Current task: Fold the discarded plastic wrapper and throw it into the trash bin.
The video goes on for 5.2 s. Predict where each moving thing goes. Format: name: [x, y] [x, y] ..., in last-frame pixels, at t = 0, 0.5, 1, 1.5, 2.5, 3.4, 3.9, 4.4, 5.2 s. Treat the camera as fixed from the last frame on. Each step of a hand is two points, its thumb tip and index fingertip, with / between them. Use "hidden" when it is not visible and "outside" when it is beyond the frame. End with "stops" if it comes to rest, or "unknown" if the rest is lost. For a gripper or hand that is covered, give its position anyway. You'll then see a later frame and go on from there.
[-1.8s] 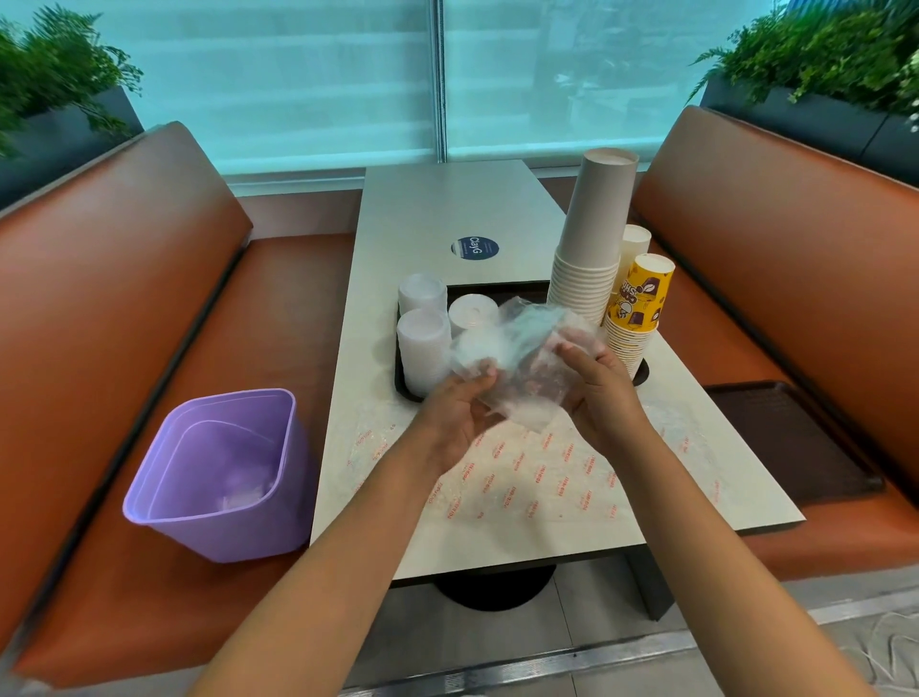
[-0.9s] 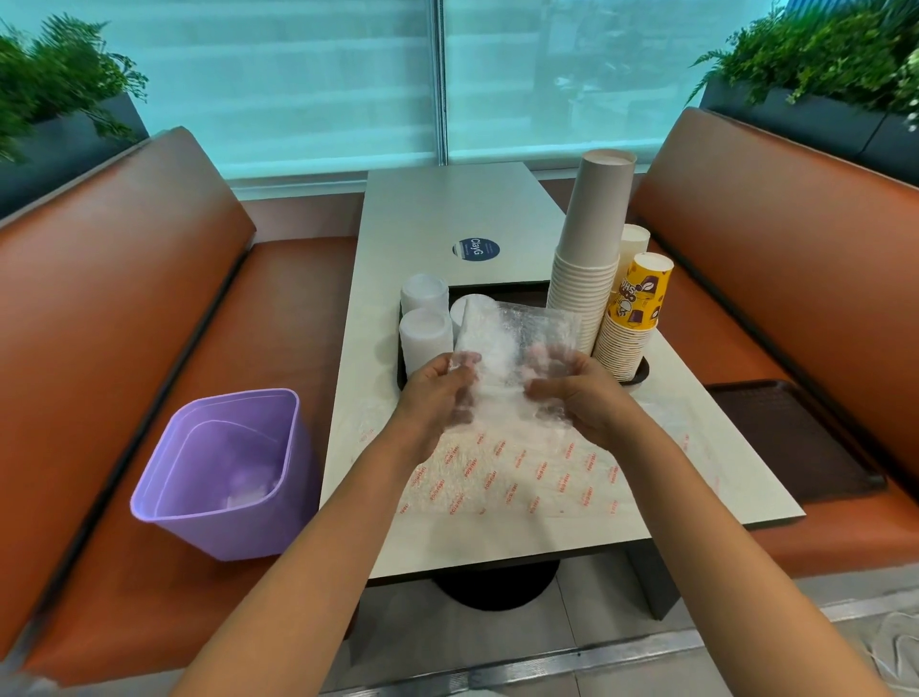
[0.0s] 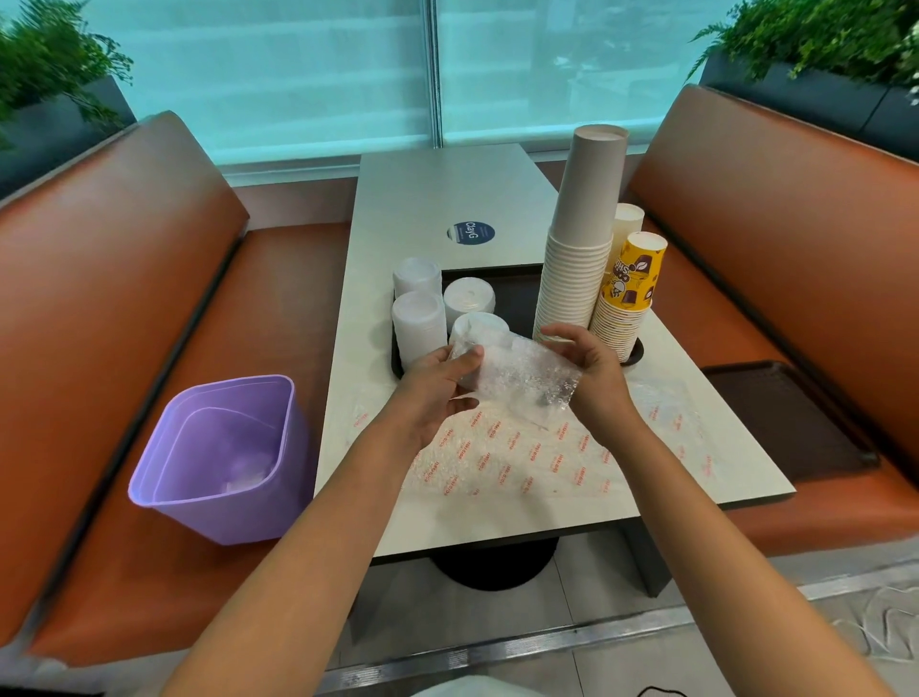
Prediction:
clear plastic wrapper: [520, 374] [528, 386] [522, 367] [524, 372] [519, 358] [517, 339] [520, 344] [522, 355] [353, 411]
left hand: [482, 349]/[484, 347] [515, 353]/[516, 357] [508, 368]/[510, 351] [494, 348]/[513, 332] [515, 369]/[500, 349] [507, 352]/[504, 315] [518, 348]/[505, 333] [516, 373]/[528, 357] [347, 425]/[354, 381]
right hand: [538, 366]/[537, 335] [525, 376]/[516, 346] [525, 372]/[520, 349] [543, 378]/[551, 370] [525, 359]/[539, 323] [524, 355]/[529, 320] [530, 352]/[549, 312] [531, 371]/[546, 337] [373, 427]/[361, 388]

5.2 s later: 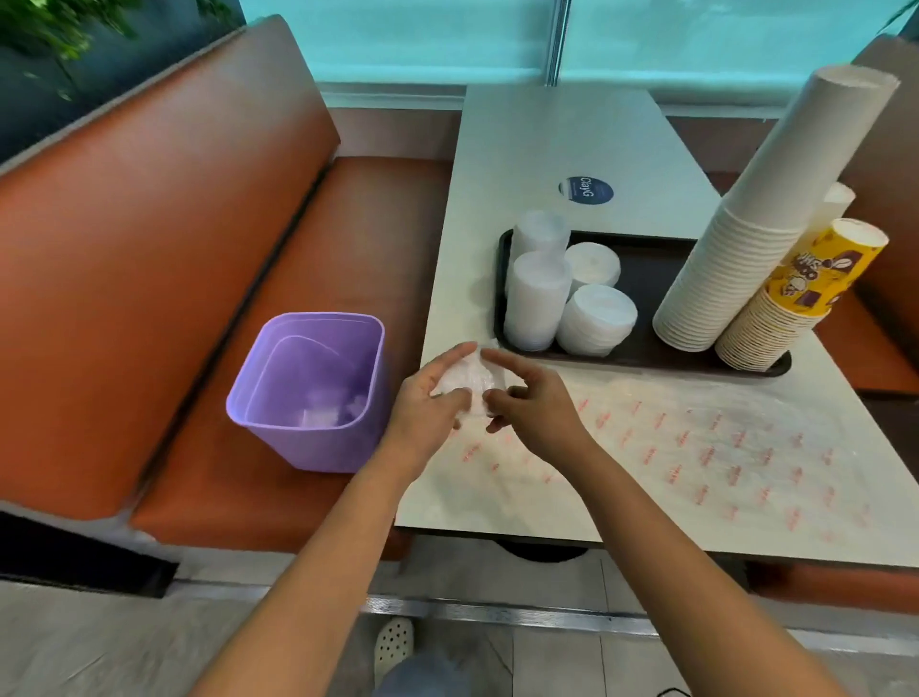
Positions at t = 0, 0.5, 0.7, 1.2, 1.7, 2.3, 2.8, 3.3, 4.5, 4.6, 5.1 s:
clear plastic wrapper: [470, 378] [299, 357] [321, 367] [348, 402] [339, 405] [339, 405] hidden hidden hidden hidden hidden
clear plastic wrapper with red print: [653, 448] [653, 448] [653, 448] [653, 448] [653, 448] [653, 448] [653, 448] [622, 435] [687, 309] [688, 299] [752, 183]
left hand: [453, 389]/[468, 344] [294, 360]/[301, 351] [315, 373]/[324, 364] [348, 419]/[352, 406] [348, 348]/[346, 343] [506, 350]/[507, 340] [618, 406]/[622, 378] [606, 393]/[615, 385] [707, 227]/[723, 217] [726, 167]/[750, 154] [709, 192]/[727, 163]
right hand: [480, 397]/[471, 351] [331, 368]/[356, 343] [336, 374]/[366, 352] [358, 389]/[378, 354] [353, 352]/[364, 331] [531, 381]/[526, 359] [719, 434]/[710, 398] [741, 425]/[718, 404] [798, 229]/[801, 217] [797, 200]/[809, 179] [805, 148]/[822, 109]

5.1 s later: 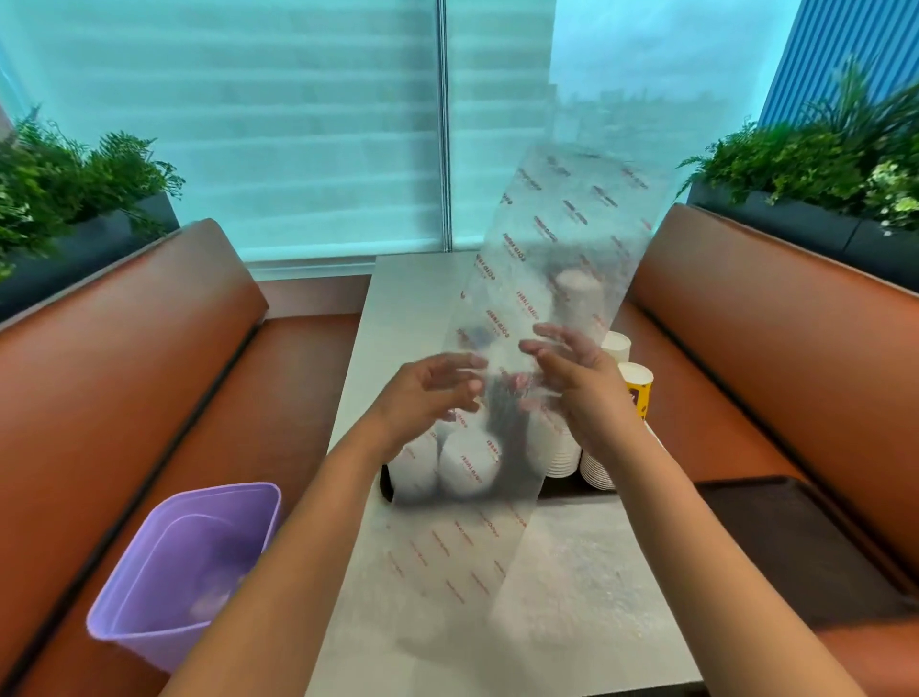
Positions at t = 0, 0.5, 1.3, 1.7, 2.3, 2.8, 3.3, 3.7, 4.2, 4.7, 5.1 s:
clear plastic wrapper with red print: [510, 374] [493, 383] [484, 422] [485, 407] [533, 365] [463, 419] [490, 451] [501, 441] [507, 449] [523, 428] [508, 420]
left hand: [481, 382]/[488, 362] [432, 329]/[447, 373] [466, 341]/[471, 338] [464, 377]/[474, 371] [470, 403]/[461, 400] [452, 398]/[461, 391] [459, 373]/[448, 349] [466, 367]/[465, 364] [477, 369]/[479, 368] [487, 425]/[486, 403] [462, 439]/[480, 418]
right hand: [533, 350]/[533, 327] [506, 388]/[512, 395] [527, 337]/[521, 336] [544, 349]/[554, 334] [591, 356]/[635, 351] [495, 382]/[501, 336] [519, 360]/[517, 357] [546, 345]/[532, 364] [572, 349]/[549, 358] [551, 386]/[550, 374] [535, 446]/[526, 413]

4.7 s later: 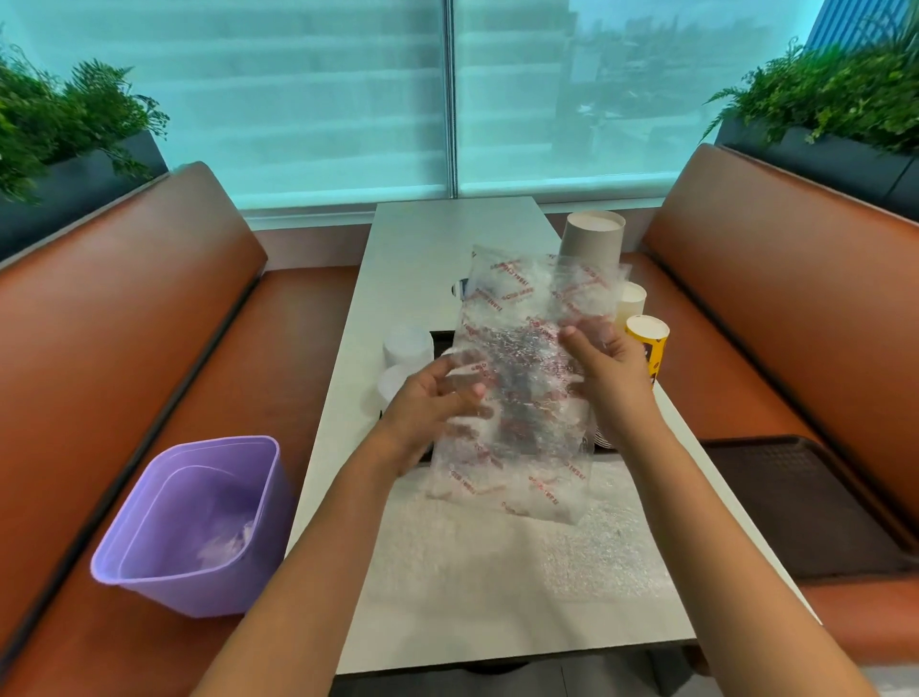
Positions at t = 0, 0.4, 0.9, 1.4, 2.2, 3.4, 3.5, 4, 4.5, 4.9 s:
clear plastic wrapper with red print: [524, 384] [508, 375] [469, 374] [462, 367] [461, 331] [470, 350] [479, 335] [489, 356] [501, 384] [499, 424]
left hand: [484, 379]/[483, 356] [458, 394]/[477, 372] [436, 381]/[441, 361] [412, 372]/[433, 362] [423, 338]/[432, 346] [438, 258]/[430, 226] [467, 329]/[464, 277] [451, 347]/[460, 335] [448, 372]/[459, 362] [467, 380]/[473, 361]
right hand: [556, 337]/[555, 325] [537, 403]/[528, 367] [569, 382]/[551, 385] [513, 418]/[524, 429] [511, 362]/[516, 341] [551, 224]/[552, 234] [579, 210]/[577, 221] [521, 352]/[517, 326] [502, 374]/[516, 368] [533, 383]/[528, 377]

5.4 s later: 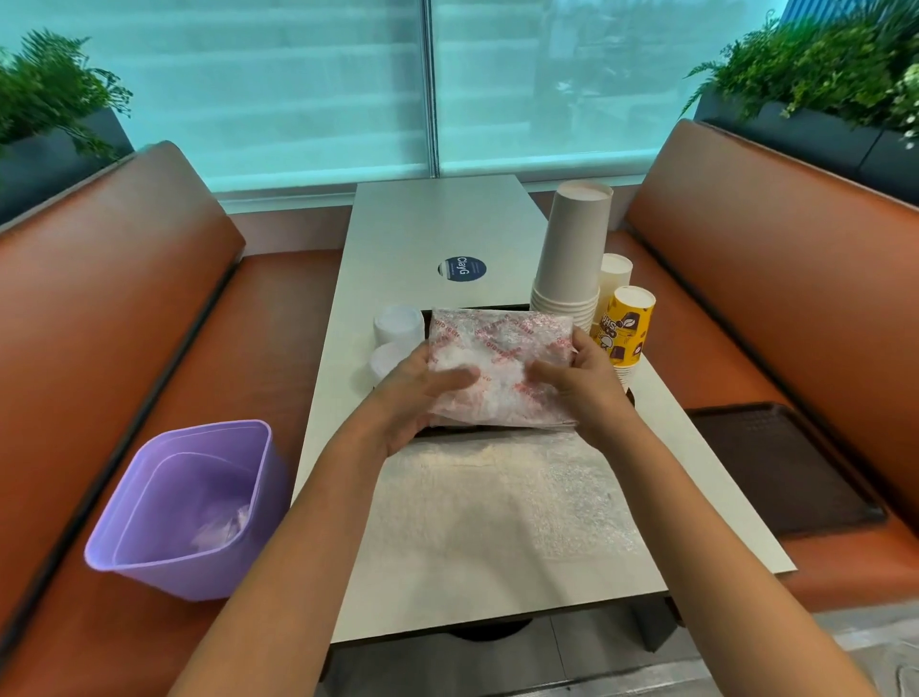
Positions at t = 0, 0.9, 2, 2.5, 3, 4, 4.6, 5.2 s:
clear plastic wrapper with red print: [501, 368] [499, 369] [512, 362] [484, 353] [506, 370] [504, 370] [516, 366] [523, 366]
left hand: [479, 379]/[468, 341] [477, 363]/[474, 347] [473, 347]/[489, 342] [452, 338]/[446, 328] [466, 359]/[458, 342] [454, 354]/[462, 342] [467, 375]/[475, 357] [498, 362]/[475, 327]
right hand: [524, 370]/[532, 332] [536, 357]/[535, 324] [542, 347]/[530, 335] [548, 329]/[546, 331] [531, 374]/[531, 352] [535, 368]/[530, 356] [555, 376]/[544, 376] [545, 374]/[575, 333]

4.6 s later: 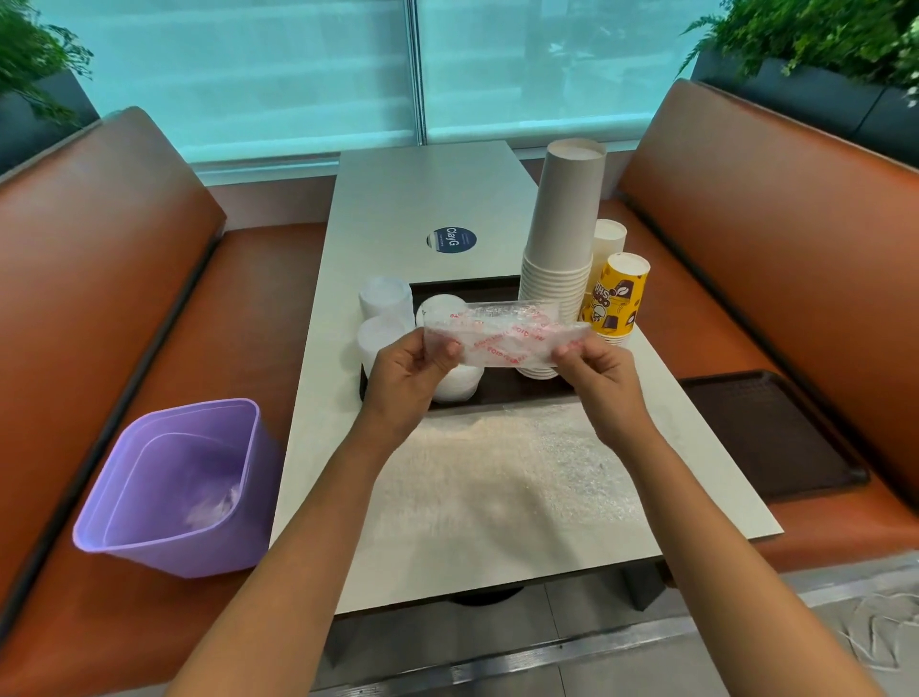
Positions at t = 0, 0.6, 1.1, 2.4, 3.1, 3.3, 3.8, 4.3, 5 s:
clear plastic wrapper with red print: [505, 336] [513, 336] [516, 331] [506, 341] [498, 341] [493, 340] [487, 338] [489, 314] [493, 329]
left hand: [455, 347]/[463, 327] [487, 332]/[462, 296] [465, 318]/[471, 304] [458, 291]/[458, 280] [462, 279]/[457, 267] [469, 289]/[453, 284] [470, 285]/[461, 308] [491, 320]/[455, 296] [496, 321]/[509, 318]
right hand: [546, 346]/[535, 347] [535, 344]/[566, 301] [533, 334]/[564, 292] [520, 346]/[506, 320] [500, 367]/[491, 316] [483, 365]/[488, 301] [502, 335]/[508, 291] [501, 344]/[510, 341] [521, 333]/[504, 317]

